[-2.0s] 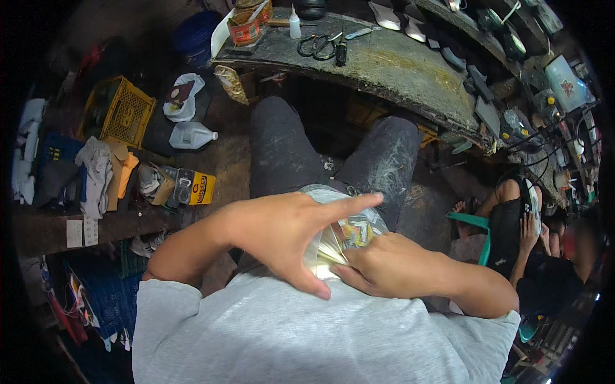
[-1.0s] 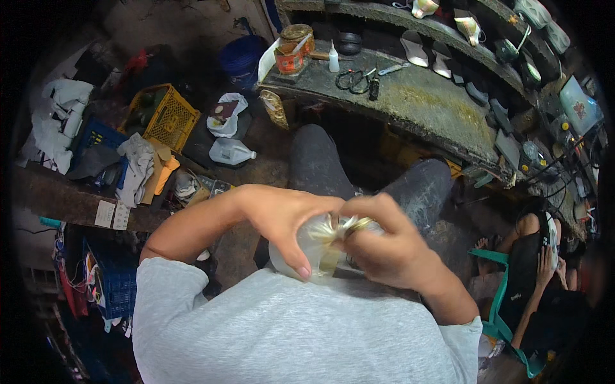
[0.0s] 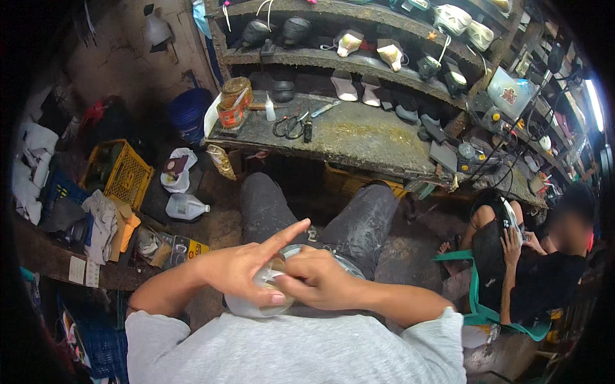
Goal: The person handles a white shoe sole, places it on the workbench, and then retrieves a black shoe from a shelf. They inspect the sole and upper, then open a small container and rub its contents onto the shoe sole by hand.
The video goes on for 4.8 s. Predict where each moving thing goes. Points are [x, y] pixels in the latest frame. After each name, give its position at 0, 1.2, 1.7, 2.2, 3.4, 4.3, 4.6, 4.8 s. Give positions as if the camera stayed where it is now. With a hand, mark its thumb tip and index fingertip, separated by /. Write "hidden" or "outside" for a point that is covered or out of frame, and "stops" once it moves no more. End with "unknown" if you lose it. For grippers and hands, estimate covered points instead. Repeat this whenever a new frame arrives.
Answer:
translucent plastic cup: [259, 291] [275, 288] [294, 277] [280, 284] [258, 276] [288, 261] [290, 272] [290, 269]
yellowish dried glue film: [276, 272] [289, 295] [320, 289] [345, 287] [390, 310] [323, 247] [331, 234] [334, 228]
left hand: [279, 303]/[293, 222] [281, 336]/[318, 238] [290, 322]/[332, 226] [282, 323]/[326, 244] [270, 299]/[294, 248] [291, 223]/[314, 219] [304, 236]/[311, 213] [295, 240]/[306, 210]
right hand: [280, 280]/[295, 281] [296, 305]/[314, 302] [354, 302]/[376, 295] [404, 284]/[417, 307] [385, 327]/[404, 323] [332, 261]/[330, 241] [310, 260]/[310, 253] [311, 258]/[310, 250]

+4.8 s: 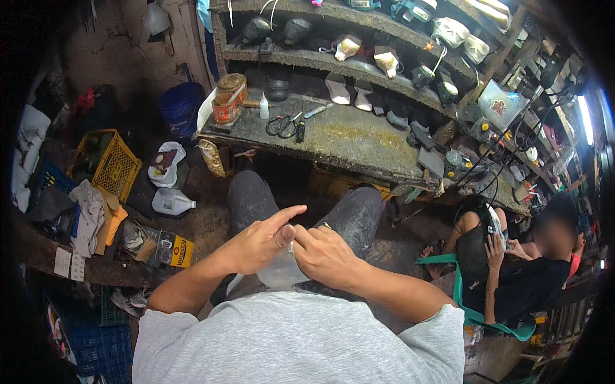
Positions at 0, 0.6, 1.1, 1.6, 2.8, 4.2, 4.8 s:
translucent plastic cup: [282, 266] [285, 275] [272, 267] [281, 263] [289, 247] [336, 131] [336, 131]
yellowish dried glue film: [325, 227] hidden hidden hidden hidden [331, 189] [339, 213]
left hand: [291, 235]/[299, 208] [302, 265]/[307, 235] [278, 264]/[282, 226] [284, 273]/[293, 212] [303, 283]/[299, 193] [338, 193]/[342, 186] [337, 215]/[340, 203]
right hand: [302, 256]/[301, 247] [296, 273]/[297, 263] [362, 291]/[356, 284] [305, 266]/[294, 255] [292, 253]/[302, 248] [366, 195]/[345, 183] [356, 186]/[322, 178]

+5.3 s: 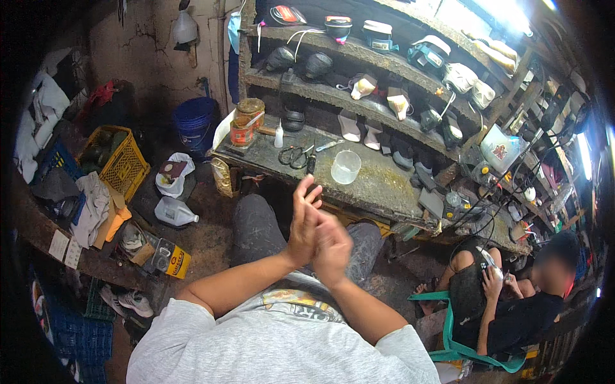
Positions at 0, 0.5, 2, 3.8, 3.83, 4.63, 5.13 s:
orange can with glue-crusted lid: [250, 111] [250, 111] [250, 111] [250, 111] [250, 111] [247, 105] [182, 183]
left hand: [306, 209]/[309, 179] [317, 224]/[316, 211] [284, 243]/[282, 220] [253, 93]/[247, 89] [251, 92]/[246, 89] [251, 107]/[244, 90] [188, 197]/[168, 172]
right hand: [316, 227]/[312, 211] [339, 195]/[339, 217] [295, 231]/[291, 226] [332, 245]/[331, 245] [337, 246]/[336, 246] [357, 232]/[356, 233] [362, 232]/[361, 233]

